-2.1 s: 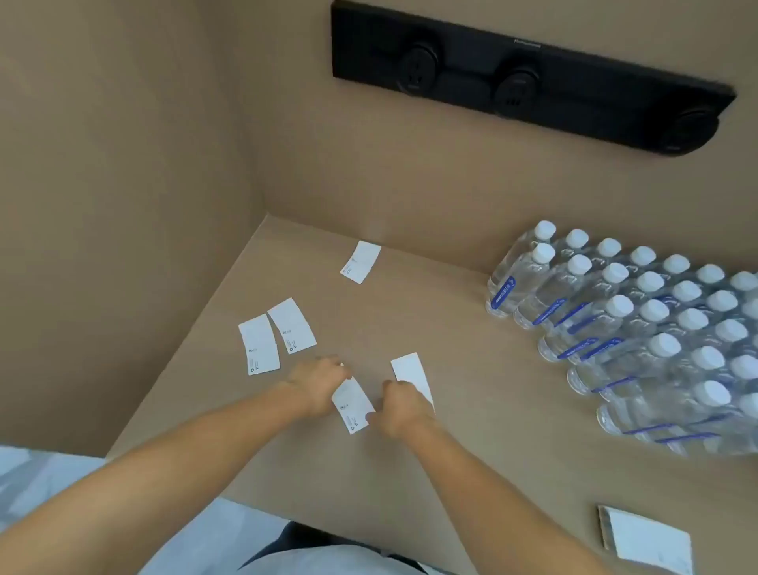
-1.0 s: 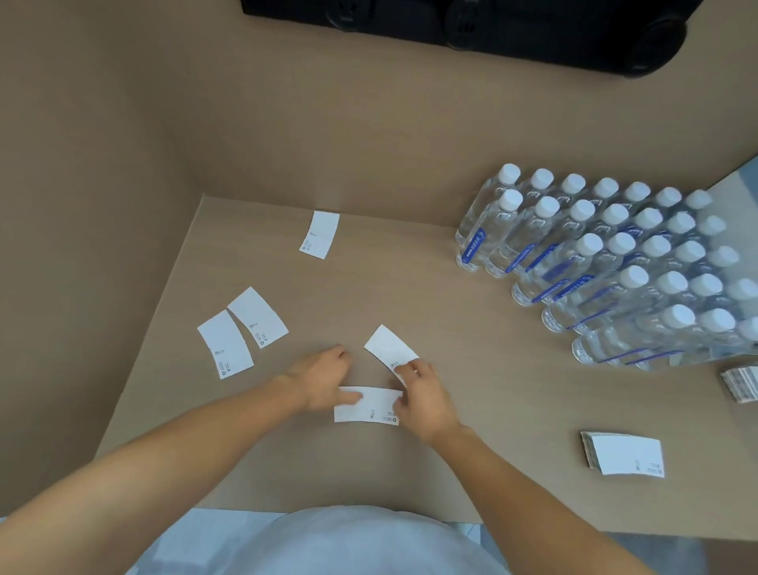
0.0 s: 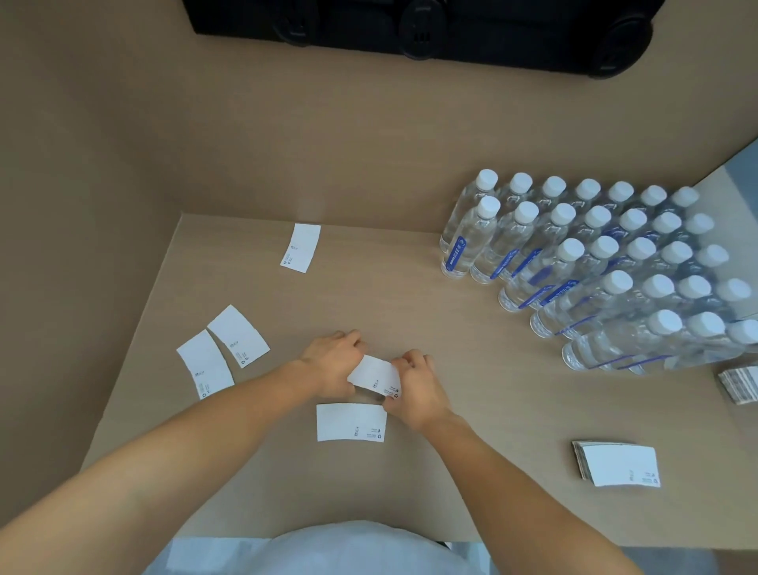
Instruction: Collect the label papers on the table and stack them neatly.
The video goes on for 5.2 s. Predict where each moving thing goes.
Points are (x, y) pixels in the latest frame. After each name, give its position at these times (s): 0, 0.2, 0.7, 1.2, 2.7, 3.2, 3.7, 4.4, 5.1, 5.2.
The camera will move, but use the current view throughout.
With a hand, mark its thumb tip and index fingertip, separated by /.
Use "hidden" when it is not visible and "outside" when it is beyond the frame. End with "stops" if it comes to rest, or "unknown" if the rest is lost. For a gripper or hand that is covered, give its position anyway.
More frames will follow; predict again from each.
white label paper: (374, 376) (365, 393) (353, 423) stops
white label paper: (205, 363) (205, 363) (205, 363) (205, 363) (203, 365) (201, 363) (201, 380) (261, 414) (346, 420) (351, 422)
left hand: (371, 393)/(352, 360) (343, 405)/(339, 375) (334, 440)/(327, 403) (331, 433)/(328, 409) (181, 392)/(202, 367) (175, 365)/(198, 344) (185, 379)/(197, 360) (242, 420)/(244, 395) (327, 425)/(328, 395) (334, 427)/(334, 396)
right hand: (390, 397)/(393, 372) (384, 411)/(381, 380) (377, 437)/(371, 405) (379, 432)/(373, 408) (226, 408)/(241, 387) (192, 390)/(223, 364) (213, 404)/(227, 375) (285, 431)/(294, 400) (370, 433)/(375, 404) (378, 433)/(380, 405)

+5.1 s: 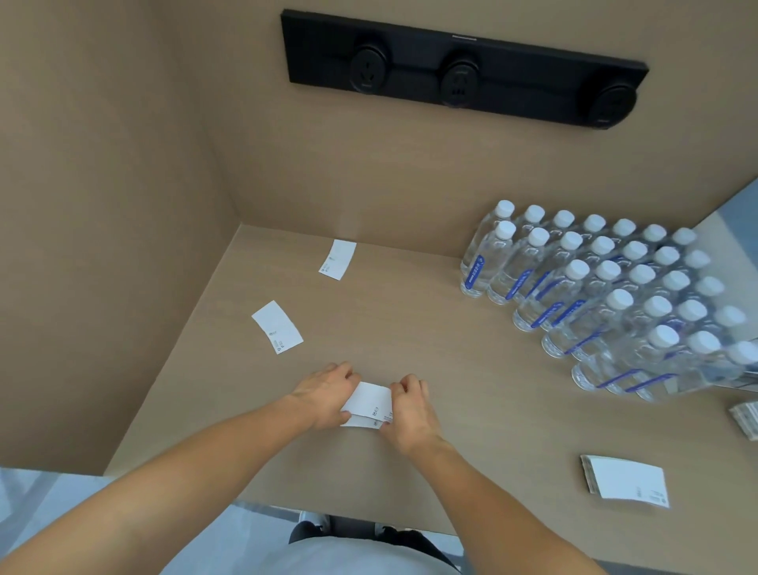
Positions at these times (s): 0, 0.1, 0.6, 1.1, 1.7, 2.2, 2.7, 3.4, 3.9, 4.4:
white label paper: (277, 326) (277, 326) (277, 326) (277, 326) (277, 326) (277, 326) (279, 326) (279, 330) (281, 341) (296, 358)
left hand: (350, 406)/(353, 382) (356, 409)/(358, 384) (351, 413)/(350, 388) (350, 418)/(350, 393) (350, 416)/(347, 390) (311, 390)/(306, 379) (263, 347)/(268, 337) (259, 314)/(273, 303) (260, 337)/(262, 318) (273, 364)/(271, 343)
right hand: (388, 419)/(394, 395) (395, 420)/(398, 397) (393, 422)/(392, 401) (395, 423)/(393, 402) (388, 419)/(393, 393) (358, 389)/(363, 385) (287, 357)/(301, 337) (272, 342)/(294, 326) (285, 356)/(300, 337) (307, 371)/(318, 344)

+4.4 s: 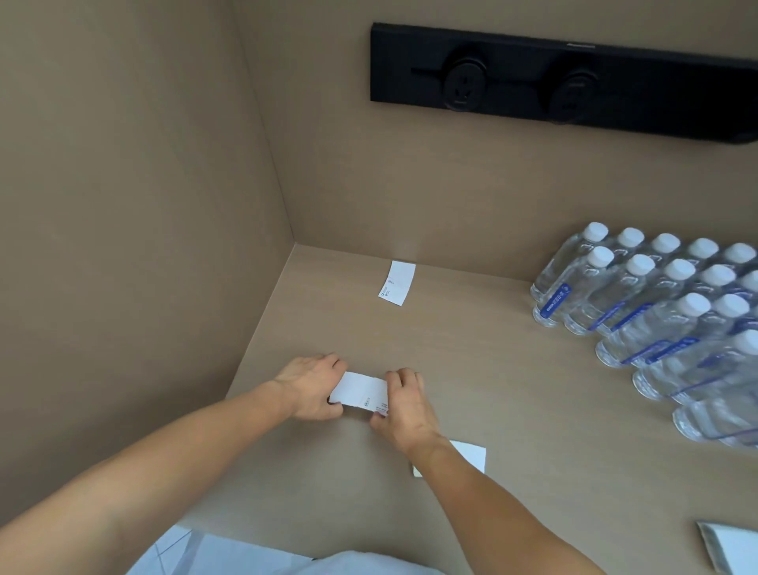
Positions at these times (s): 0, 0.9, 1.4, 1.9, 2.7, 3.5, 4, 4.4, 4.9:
white label paper: (360, 392) (434, 426) (449, 443) (444, 451) (437, 458) stops
white label paper: (398, 282) (398, 282) (398, 282) (398, 282) (398, 282) (401, 279) (400, 284) (399, 286) (396, 303)
left hand: (341, 402)/(336, 376) (416, 435)/(407, 408) (433, 455)/(424, 424) (428, 466)/(418, 433) (414, 410)/(405, 393) (383, 296)/(387, 291) (380, 276)/(391, 270) (389, 280)/(410, 269) (382, 277)/(395, 273)
right hand: (377, 410)/(387, 379) (458, 451)/(464, 414) (475, 469)/(480, 431) (472, 474)/(473, 441) (441, 422)/(452, 404) (395, 312)/(410, 306) (382, 286)/(407, 287) (379, 289)/(407, 288) (391, 310)/(406, 297)

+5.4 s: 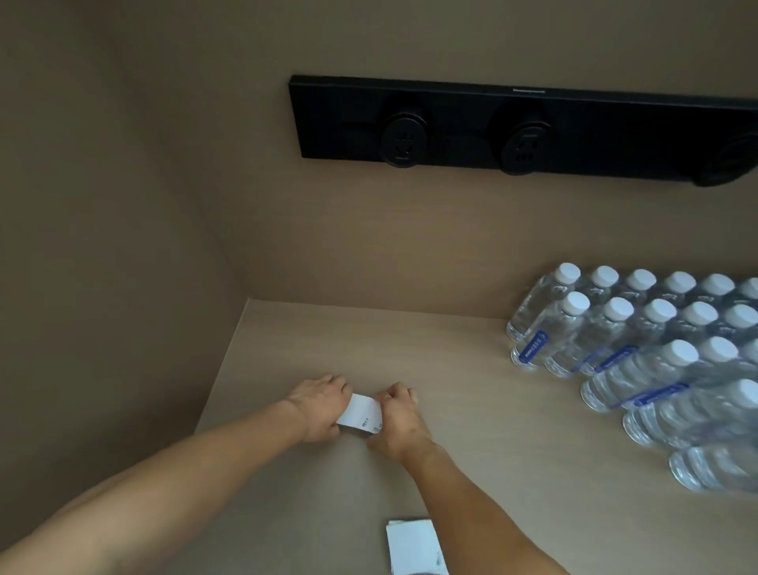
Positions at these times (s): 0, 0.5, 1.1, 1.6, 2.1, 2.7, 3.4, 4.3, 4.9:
white label paper: (361, 413) (386, 484) (423, 521) (428, 538) (429, 540) (432, 544) (426, 540) (435, 550) (426, 551)
left hand: (336, 419)/(341, 393) (360, 501)/(358, 465) (399, 541)/(393, 501) (405, 563)/(396, 519) (405, 568)/(394, 516) (397, 526)/(386, 534) (403, 559)/(402, 518) (395, 557)/(390, 555) (395, 561)/(398, 537)
right hand: (371, 437)/(376, 402) (414, 509)/(410, 466) (460, 553)/(450, 501) (451, 564)/(451, 518) (453, 572)/(451, 510) (480, 529)/(484, 546) (464, 564)/(454, 524) (476, 574)/(474, 572) (472, 570)/(454, 529)

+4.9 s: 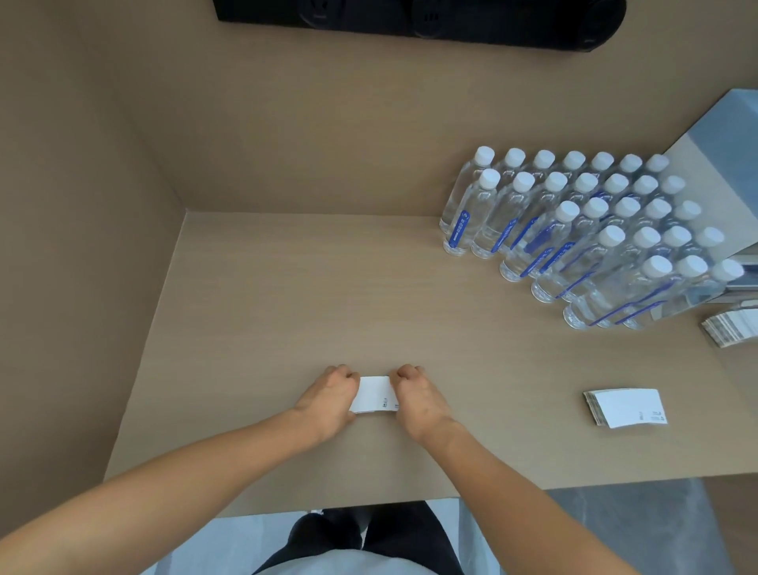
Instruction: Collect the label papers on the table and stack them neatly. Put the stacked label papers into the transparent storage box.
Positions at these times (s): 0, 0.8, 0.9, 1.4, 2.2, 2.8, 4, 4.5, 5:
white label paper: (374, 394) (448, 452) (486, 474) outside (667, 415) (635, 404) (627, 407) (686, 401) outside
stack of white label papers: (627, 407) (627, 407) (627, 407) (627, 407) (630, 418) (605, 406) (599, 408) (653, 402) (739, 356)
left hand: (349, 402)/(350, 387) (414, 464)/(412, 434) (455, 487)/(448, 451) outside/(630, 557) (642, 432)/(624, 395) (620, 425)/(597, 398) (612, 413)/(594, 415) (671, 406)/(659, 403) outside
right hand: (410, 399)/(396, 376) (481, 467)/(471, 446) (520, 495)/(511, 470) outside (702, 442)/(689, 422) (663, 419)/(648, 397) (652, 409)/(648, 406) (715, 402)/(702, 397) outside

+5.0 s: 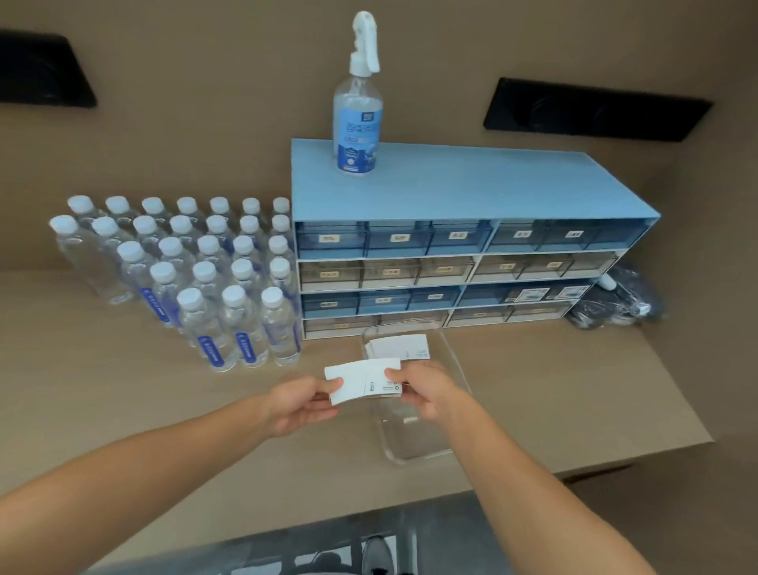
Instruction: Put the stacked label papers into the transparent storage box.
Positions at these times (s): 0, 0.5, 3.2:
white label paper: (364, 379) (412, 377) hidden
stack of white label papers: (364, 384) (422, 382) hidden
left hand: (343, 385)/(346, 385) (393, 382)/(381, 382) unknown
right hand: (384, 376)/(383, 369) (432, 379)/(428, 372) unknown

